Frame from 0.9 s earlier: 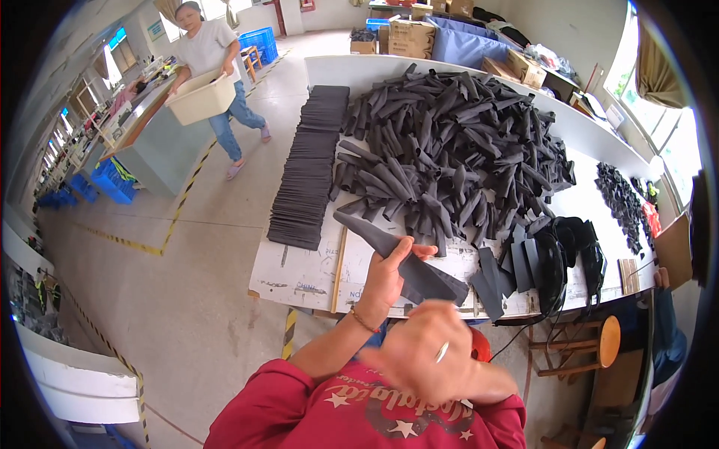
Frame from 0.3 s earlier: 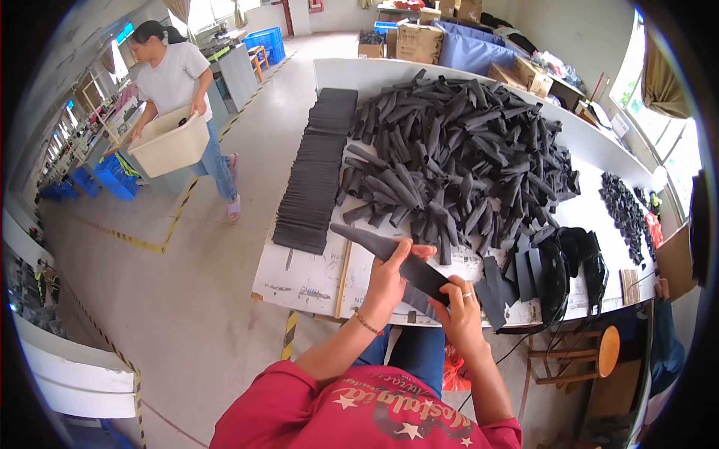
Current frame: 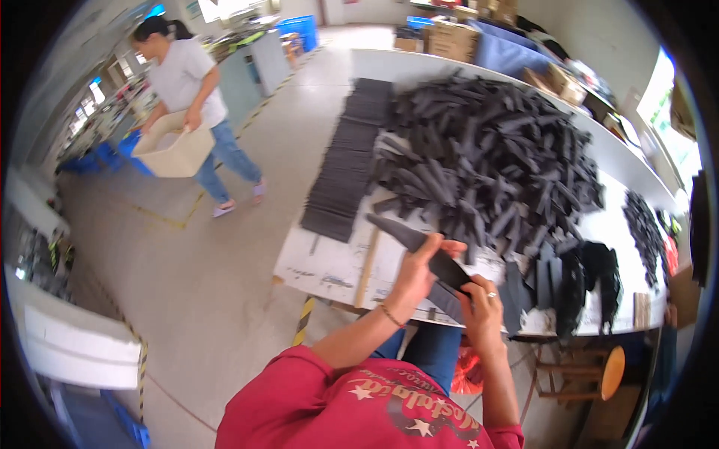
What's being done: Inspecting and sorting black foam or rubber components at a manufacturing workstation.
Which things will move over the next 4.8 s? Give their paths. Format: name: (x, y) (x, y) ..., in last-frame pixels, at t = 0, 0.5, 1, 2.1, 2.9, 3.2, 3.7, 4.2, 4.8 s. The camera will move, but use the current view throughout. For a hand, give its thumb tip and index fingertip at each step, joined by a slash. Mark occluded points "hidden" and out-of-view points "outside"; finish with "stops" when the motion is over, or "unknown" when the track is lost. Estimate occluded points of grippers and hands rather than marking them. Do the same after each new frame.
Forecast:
dark grey foam sleeve: (409, 237) (414, 245) (429, 252) (427, 252) (424, 246) (431, 250) (436, 253) (433, 238) (445, 250)
left hand: (438, 235)/(451, 241) (447, 250)/(456, 256) (428, 229)/(438, 224) (441, 244)/(454, 239) (425, 228)/(444, 220) (433, 232)/(450, 226) (421, 227)/(429, 223) (411, 216)/(422, 209) (426, 239)/(427, 241)
right hand: (462, 296)/(469, 288) (446, 284)/(452, 278) (463, 293)/(470, 286) (457, 284)/(461, 279) (457, 274)/(459, 275) (462, 267)/(459, 270) (456, 277)/(460, 271) (464, 283)/(478, 261) (477, 281)/(483, 266)

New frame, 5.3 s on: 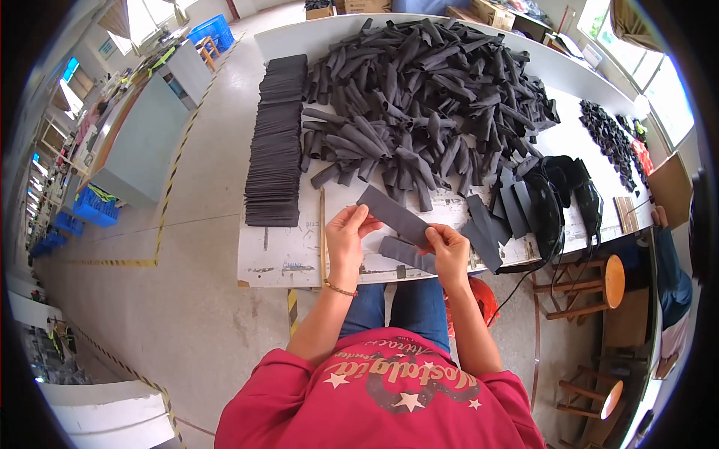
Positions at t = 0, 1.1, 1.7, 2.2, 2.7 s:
dark grey foam sleeve: (395, 217) (431, 239) stops
dark grey foam sleeve: hidden hidden (346, 147) (374, 186) (383, 194)
flat black insert strip: (482, 221) (485, 221) (494, 222) (427, 226) (425, 229)
left hand: (362, 205)/(366, 208) (357, 142)/(354, 148) (369, 145)/(363, 151) (378, 186)/(380, 183) (388, 195)/(389, 190)
right hand: (429, 228)/(423, 226) (476, 251)/(487, 241) (503, 231)/(505, 218) (428, 242)/(437, 222) (433, 239)/(431, 228)

